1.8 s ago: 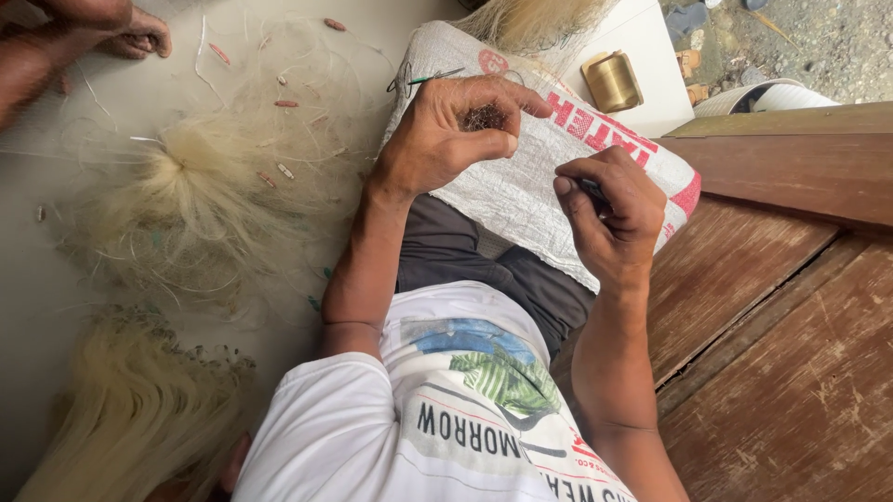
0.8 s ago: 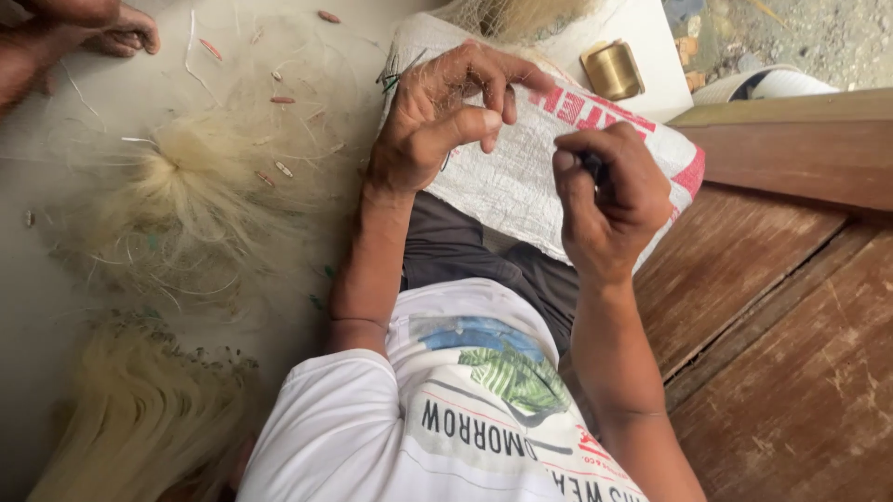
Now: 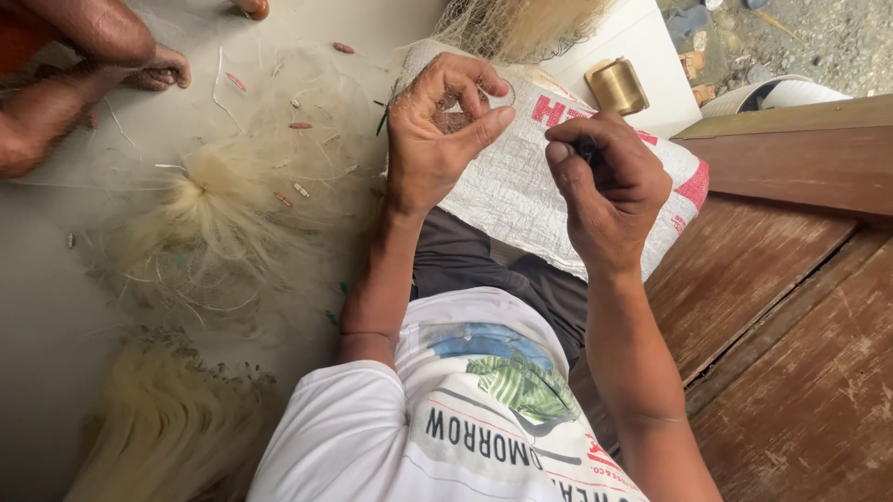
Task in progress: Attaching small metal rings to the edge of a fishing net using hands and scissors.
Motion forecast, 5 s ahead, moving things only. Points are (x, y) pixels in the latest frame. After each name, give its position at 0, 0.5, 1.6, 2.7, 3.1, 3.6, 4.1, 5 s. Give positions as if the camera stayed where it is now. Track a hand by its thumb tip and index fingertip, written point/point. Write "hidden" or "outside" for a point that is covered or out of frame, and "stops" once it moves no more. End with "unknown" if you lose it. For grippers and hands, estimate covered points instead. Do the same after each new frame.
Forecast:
small black-handled scissors: (608, 199) (608, 199) (609, 220) (560, 190) (560, 191) (556, 185) (552, 185) (543, 199)
beige nylon fishing net: (452, 116) (447, 107) (480, 103) (467, 122) (468, 125) (465, 131) (464, 134) (458, 131)
left hand: (508, 116)/(479, 119) (488, 127)/(469, 120) (510, 132)/(472, 113) (521, 125)/(489, 135) (518, 136)/(489, 135) (514, 141)/(495, 129) (511, 143)/(491, 135) (502, 142)/(478, 131)
right hand: (555, 149)/(554, 138) (546, 209)/(539, 191) (604, 236)/(620, 211) (578, 215)/(559, 166) (578, 211)/(559, 168) (578, 205)/(556, 166) (575, 205)/(552, 167) (560, 214)/(541, 187)

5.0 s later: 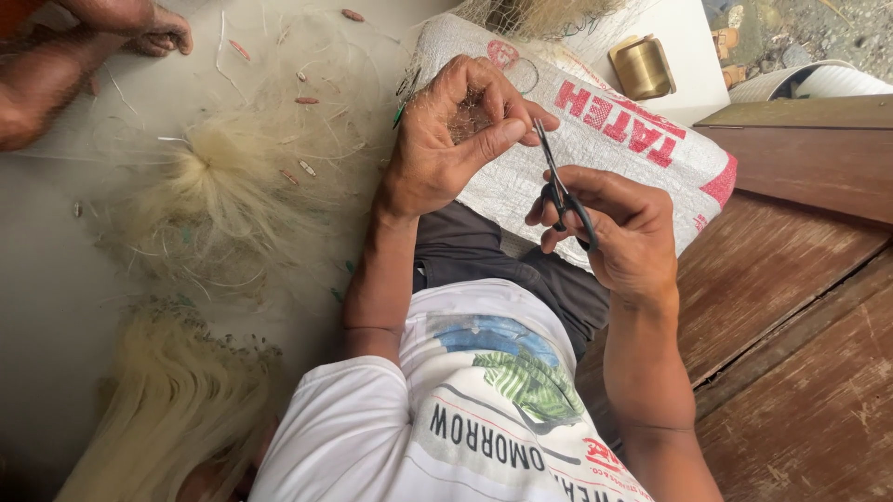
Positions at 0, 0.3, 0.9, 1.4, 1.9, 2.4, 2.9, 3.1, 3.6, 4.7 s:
small black-handled scissors: (560, 192) (560, 187) (561, 185) (561, 186) (558, 188) (557, 190) (558, 201) (641, 208) (623, 204) (615, 185)
beige nylon fishing net: (469, 119) (471, 118) (478, 126) (482, 127) (480, 133) (479, 135) (471, 128) (444, 101) (443, 84) (443, 70)
left hand: (518, 132)/(491, 120) (521, 134)/(495, 122) (525, 136)/(503, 132) (527, 138)/(506, 134) (524, 151)/(500, 143) (522, 152)/(499, 145) (517, 142)/(492, 135) (485, 127)/(463, 109) (463, 89)/(469, 97) (460, 87)/(445, 82)
right hand: (578, 211)/(558, 180) (576, 209)/(559, 173) (576, 206)/(560, 172) (573, 208)/(559, 171) (577, 216)/(556, 178) (573, 217)/(554, 179) (562, 228)/(555, 181) (632, 237)/(637, 189) (627, 217)/(638, 209) (588, 251)/(582, 209)

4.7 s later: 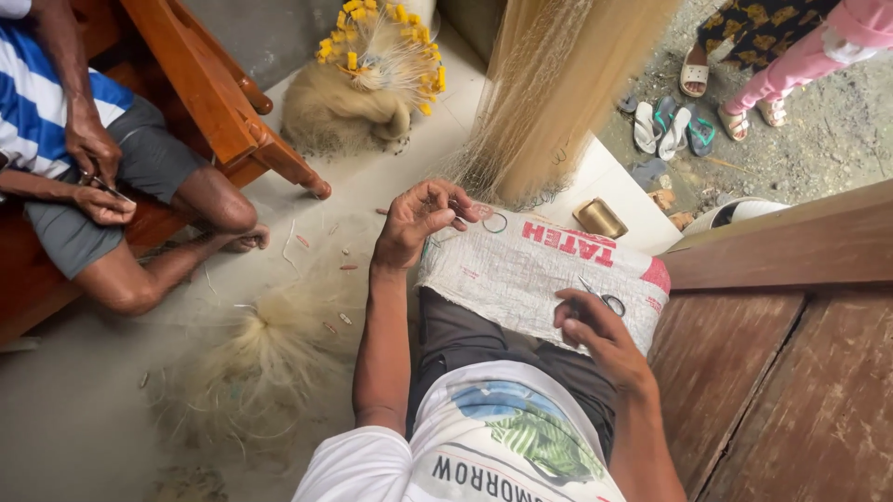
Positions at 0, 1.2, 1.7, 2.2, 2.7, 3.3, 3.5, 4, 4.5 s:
dark netting needle: (575, 310) (565, 286) (580, 276) (537, 242) (475, 217) (458, 215) (450, 220) (446, 218) hidden
beige nylon fishing net: (441, 205) (422, 207) (416, 209) (412, 211) (409, 209) (414, 208) (415, 210) (417, 218) (423, 212)
left hand: (452, 212)/(443, 212) (433, 212)/(419, 211) (437, 216)/(425, 214) (426, 208)/(427, 216) (419, 207)/(423, 216) (423, 210)/(430, 221) (424, 210)/(430, 223) (442, 214)/(445, 224) (438, 213)/(443, 225)
right hand: (567, 325)/(555, 294) (548, 282)/(548, 290) (594, 263)/(579, 271) (531, 243)/(525, 233) (478, 218)/(467, 214) (467, 218)/(456, 214) (462, 222)/(453, 218) (438, 229)/(437, 202) (381, 314)/(357, 311)

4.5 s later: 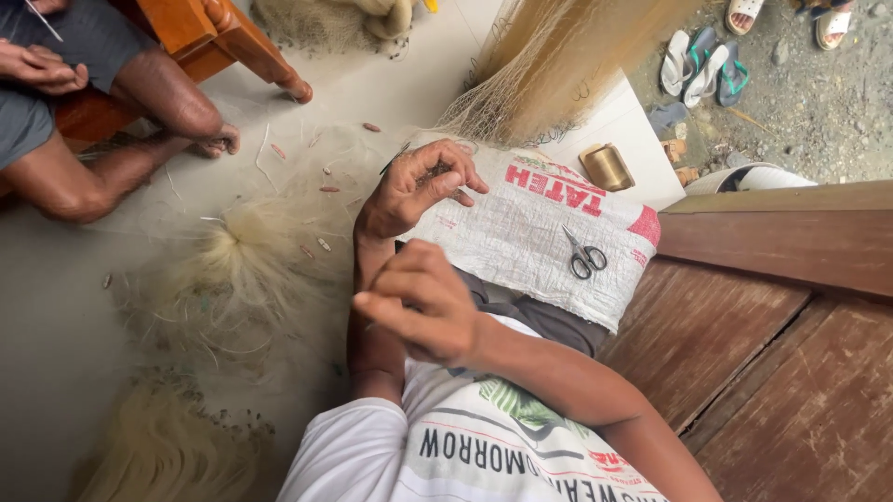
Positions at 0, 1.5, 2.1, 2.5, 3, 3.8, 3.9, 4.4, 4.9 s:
dark netting needle: hidden (245, 134) (534, 156) (490, 173) (496, 187) (573, 242) (544, 250) (612, 199) (628, 235)
beige nylon fishing net: (438, 169) (573, 65) (430, 185) (432, 187) (413, 167) (427, 168) stops
left hand: (456, 174)/(460, 187) (462, 156)/(453, 167) (434, 159)/(443, 181) (437, 161)/(446, 180) (451, 179)/(440, 176) (460, 184)/(460, 176) stops
right hand: (382, 312)/(351, 300) (222, 67)/(203, 79) (537, 147)/(533, 153) (502, 169)/(488, 172) (500, 203)/(485, 182) (541, 235)/(544, 218) (527, 260)/(522, 254) (587, 213)/(573, 203) (603, 254)/(591, 242)

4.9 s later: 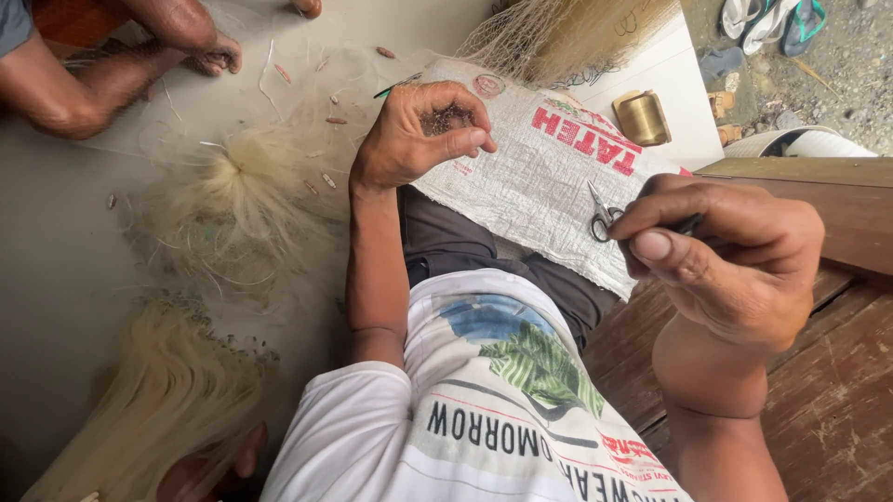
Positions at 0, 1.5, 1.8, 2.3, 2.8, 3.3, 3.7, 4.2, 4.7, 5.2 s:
dark netting needle: (684, 226) (706, 264) (692, 265) (714, 262) (716, 239) (561, 192) (298, 84) (695, 104) (533, 129) (517, 135)
beige nylon fishing net: (446, 120) (457, 125) (457, 121) (456, 126) (451, 114) (456, 114) (551, 49) (460, 136) (448, 143) (453, 144)
left hand: (479, 143)/(483, 134) (493, 150)/(488, 144) (491, 133)/(498, 138) (493, 140)/(496, 148) (482, 126)/(491, 125) (484, 151)/(472, 120) (446, 128)/(464, 111) (465, 117)/(480, 125) (454, 127)/(466, 139) (457, 130)/(472, 142)
right hand: (648, 245)/(635, 229) (678, 284)/(665, 275) (667, 286)/(655, 275) (691, 282)/(681, 278) (695, 256)/(683, 249) (536, 211)/(521, 214) (362, 121)/(348, 100) (630, 119)/(626, 127) (532, 125)/(531, 130) (531, 133)/(522, 130)

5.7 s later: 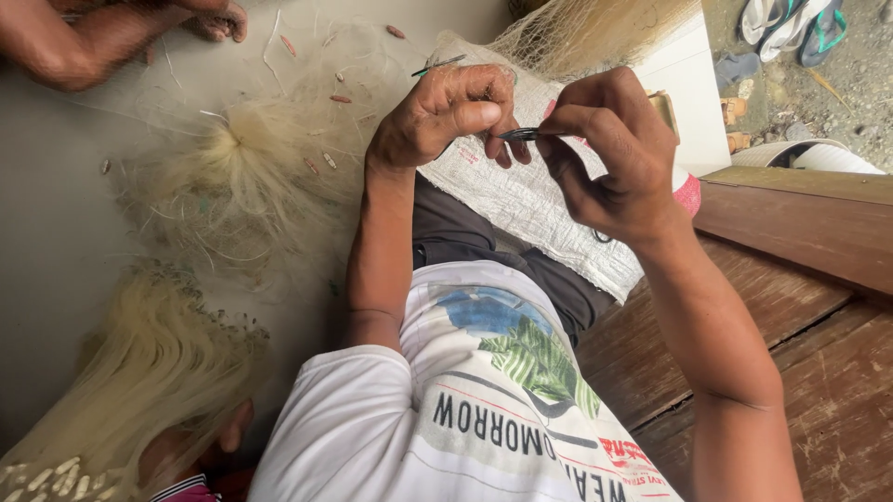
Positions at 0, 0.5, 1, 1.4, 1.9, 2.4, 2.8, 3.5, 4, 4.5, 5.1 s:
dark netting needle: (525, 134) (496, 163) (561, 153) (546, 140) (545, 144) (543, 145) (551, 149) (553, 266) (619, 187) (608, 255) (605, 283)
beige nylon fishing net: (477, 100) (478, 107) (479, 105) (477, 105) (476, 109) (477, 111) (477, 111) (488, 108) (493, 117) (484, 109) (480, 103)
left hand: (487, 119)/(499, 129) (500, 122)/(504, 130) (495, 120)/(498, 132) (498, 118)/(502, 131) (498, 125)/(498, 133) (502, 124)/(501, 136) (503, 126)/(502, 138) (512, 126)/(499, 149) (519, 142)/(519, 143) (510, 134)/(503, 130) (507, 127)/(500, 126)
right hand: (548, 139)/(545, 124) (452, 201)/(461, 197) (561, 165)/(561, 150) (544, 147)/(547, 135) (552, 150)/(549, 137) (546, 149)/(547, 137) (533, 144)/(558, 139) (550, 251)/(555, 240) (593, 185)/(595, 172) (582, 265)/(570, 259) (576, 294)/(565, 272)

